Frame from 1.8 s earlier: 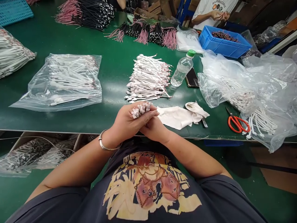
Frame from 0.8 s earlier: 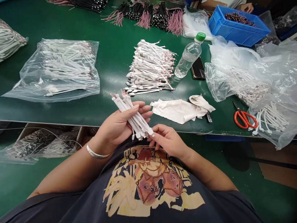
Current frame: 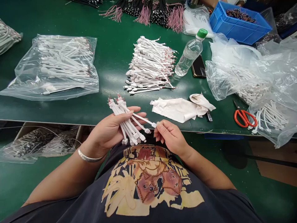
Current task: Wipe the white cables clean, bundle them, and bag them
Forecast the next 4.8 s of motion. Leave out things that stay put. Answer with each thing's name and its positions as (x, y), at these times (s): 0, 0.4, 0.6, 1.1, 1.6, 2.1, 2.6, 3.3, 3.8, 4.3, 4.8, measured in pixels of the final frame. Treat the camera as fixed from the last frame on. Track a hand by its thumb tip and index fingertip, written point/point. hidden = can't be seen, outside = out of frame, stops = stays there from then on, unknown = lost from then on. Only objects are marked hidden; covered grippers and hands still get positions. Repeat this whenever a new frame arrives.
right hand: (158, 124)/(156, 134) (150, 132)/(149, 137) (148, 132)/(150, 138) (154, 125)/(153, 129) (150, 132)/(152, 138) (151, 133)/(151, 139) (154, 129)/(153, 135) (148, 135)/(144, 137) (155, 125)/(153, 131) (152, 133)/(152, 140) (153, 129)/(151, 135)

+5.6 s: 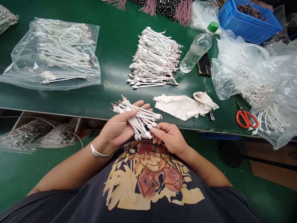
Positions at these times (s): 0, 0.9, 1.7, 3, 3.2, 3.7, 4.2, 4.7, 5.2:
right hand: (152, 129)/(152, 135) (151, 133)/(152, 136) (151, 133)/(150, 137) (151, 134)/(151, 138) (149, 135)/(150, 139) (150, 132)/(151, 136) (146, 132)/(145, 135) (149, 131)/(150, 136) (147, 133)/(146, 139)

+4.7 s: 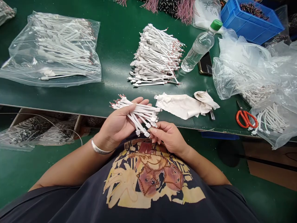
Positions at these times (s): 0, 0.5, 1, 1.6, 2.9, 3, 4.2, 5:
bunch of short white cables: (135, 114) (135, 113) (135, 112) (135, 112) (135, 111) (135, 111) (137, 112) (145, 119)
left hand: (137, 105)/(143, 98) (137, 104)/(143, 97) (137, 104)/(142, 96) (137, 105)/(142, 97) (136, 103)/(141, 94) (136, 103)/(142, 94) (138, 103)/(144, 96) (146, 128)/(161, 122)
right hand: (150, 129)/(151, 135) (148, 132)/(146, 137) (146, 135)/(144, 140) (149, 129)/(148, 133) (148, 130)/(146, 130) (145, 132)/(141, 133) (141, 136)/(140, 140) (154, 127)/(137, 133)

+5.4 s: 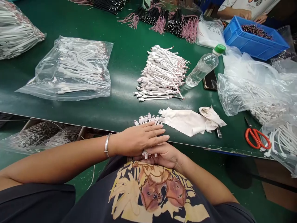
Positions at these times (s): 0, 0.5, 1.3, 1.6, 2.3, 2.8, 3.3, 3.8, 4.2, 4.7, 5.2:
bunch of short white cables: (149, 133) (149, 135) (150, 140) stops
left hand: (149, 150)/(167, 139) (135, 151)/(150, 141) (144, 143)/(142, 156) (144, 142)/(141, 157) (149, 136)/(144, 157) (149, 139)/(149, 158) (154, 139)/(152, 156) (150, 140)/(150, 158) (149, 139)/(150, 154) (152, 139)/(152, 158) (152, 139)/(151, 158)
right hand: (145, 152)/(141, 148) (142, 149)/(135, 149) (143, 152)/(139, 158) (147, 145)/(139, 156) (145, 151)/(140, 158) (149, 145)/(140, 157) (149, 144)/(141, 158) (155, 141)/(141, 154) (154, 141)/(140, 151) (158, 141)/(142, 153) (154, 141)/(142, 152)

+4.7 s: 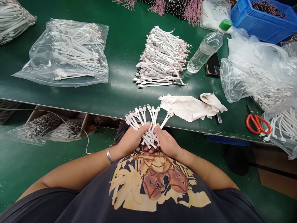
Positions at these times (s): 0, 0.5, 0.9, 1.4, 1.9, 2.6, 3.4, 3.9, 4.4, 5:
left hand: (151, 124)/(151, 141) (151, 123)/(150, 141) (151, 123)/(151, 140) (149, 123)/(150, 140) (151, 124)/(152, 132) (152, 126)/(151, 134) (156, 130)/(154, 136) (157, 130)/(160, 128) (159, 130)/(163, 130) (142, 129)/(144, 130)
right hand: (156, 124)/(141, 137) (153, 126)/(141, 137) (153, 125)/(140, 139) (155, 127)/(142, 138) (151, 128)/(142, 139) (149, 132)/(143, 142) (147, 138)/(143, 143) (153, 139)/(147, 147) (147, 142)/(143, 142) (146, 138)/(141, 138)

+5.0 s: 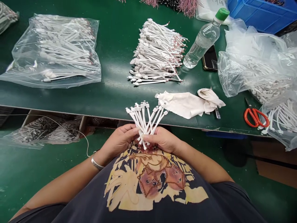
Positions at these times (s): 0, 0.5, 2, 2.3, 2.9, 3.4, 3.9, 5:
left hand: (139, 129)/(142, 130) (143, 132)/(143, 131) (142, 129)/(143, 134) (142, 129)/(143, 132) (143, 128)/(143, 132) (142, 129)/(142, 133) (144, 131)/(145, 133) (127, 120)/(126, 118)
right hand: (143, 138)/(139, 138) (142, 134)/(141, 141) (144, 133)/(139, 125) (144, 132)/(138, 125) (144, 132)/(139, 125) (144, 132)/(138, 126) (140, 138)/(134, 128) (143, 136)/(138, 133)

